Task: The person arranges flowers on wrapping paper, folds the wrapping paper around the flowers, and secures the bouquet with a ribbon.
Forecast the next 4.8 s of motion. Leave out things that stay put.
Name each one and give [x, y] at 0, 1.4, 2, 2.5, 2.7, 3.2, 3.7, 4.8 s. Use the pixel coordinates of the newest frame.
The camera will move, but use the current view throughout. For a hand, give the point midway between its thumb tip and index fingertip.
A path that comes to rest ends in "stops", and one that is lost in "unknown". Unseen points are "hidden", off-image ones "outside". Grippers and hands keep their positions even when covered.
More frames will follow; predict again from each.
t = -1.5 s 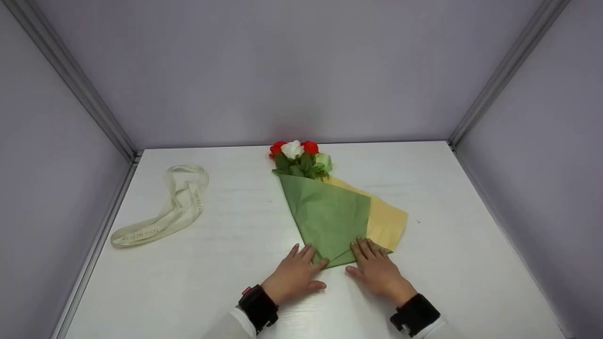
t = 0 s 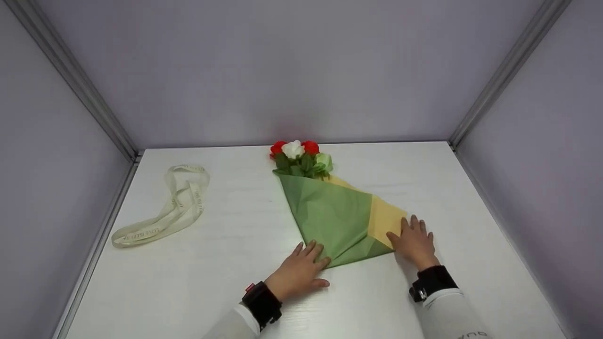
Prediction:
green and yellow wrapping paper: [336, 218] [337, 217] [332, 213] [333, 214] [332, 213] [317, 213] [312, 207] [305, 216]
left hand: [330, 268] [329, 270] [333, 272] [332, 274] [327, 279] [323, 288] [328, 258] [315, 257]
right hand: [396, 223] [387, 230] [364, 239] [363, 240] [359, 239] [340, 243] [328, 245] [328, 239]

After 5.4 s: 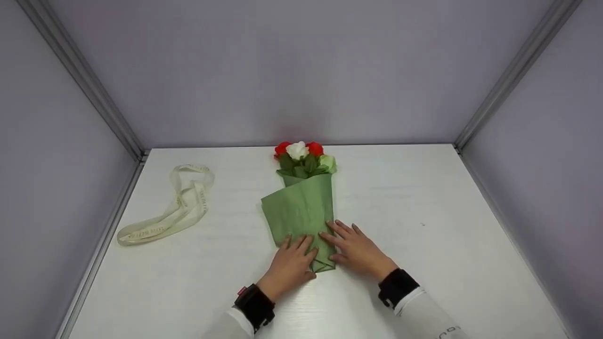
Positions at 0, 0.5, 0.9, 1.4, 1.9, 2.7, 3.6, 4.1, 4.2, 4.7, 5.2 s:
bunch of red, white and green roses: [304, 160] [305, 160] [305, 159] [319, 160] stops
right hand: [326, 243] [326, 240] [327, 241] [327, 246] [324, 245] [321, 244] [325, 264] [325, 249] [324, 244] [328, 220] [329, 227]

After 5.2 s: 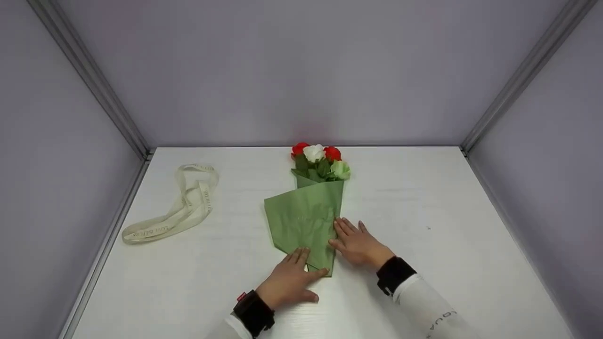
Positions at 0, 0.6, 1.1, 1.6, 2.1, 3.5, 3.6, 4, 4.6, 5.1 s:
left hand: [324, 282] [323, 264] [314, 250] [314, 250] [315, 250] [315, 251] [315, 250] [315, 250] [310, 248] [301, 251]
right hand: [333, 230] [331, 264] [327, 269] [326, 239] [329, 223] [332, 211] [331, 218] [330, 247] [317, 256] [307, 259]

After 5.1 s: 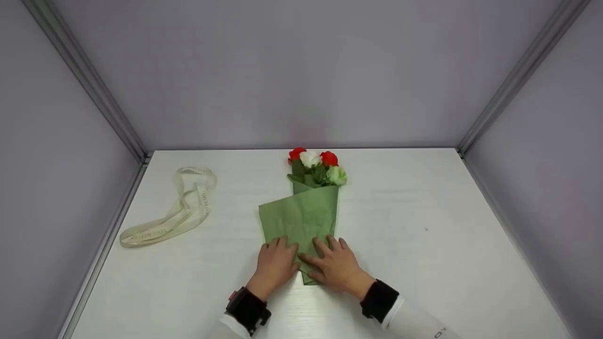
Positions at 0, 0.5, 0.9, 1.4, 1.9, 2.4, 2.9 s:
green and yellow wrapping paper: [303, 223] [312, 223] [338, 215] [378, 203] [400, 195] [414, 191] [414, 188]
bunch of red, white and green roses: [316, 168] [326, 168] [356, 164] [402, 160] [427, 158] [443, 158] [442, 157]
right hand: [305, 261] [312, 258] [335, 249] [367, 232] [389, 222] [400, 217] [398, 212]

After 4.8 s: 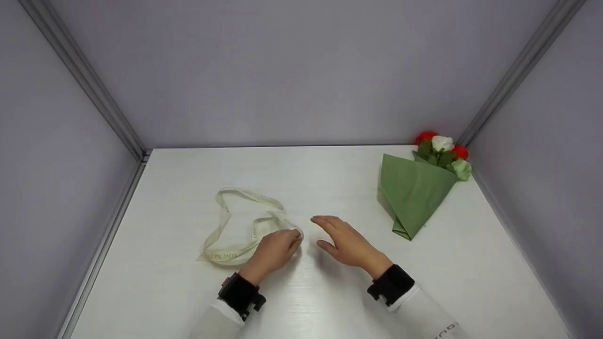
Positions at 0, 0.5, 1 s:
cream printed ribbon: [252, 229] [261, 232] [287, 232]
left hand: [300, 240] [307, 244] [258, 229]
right hand: [315, 229] [313, 247] [339, 236]

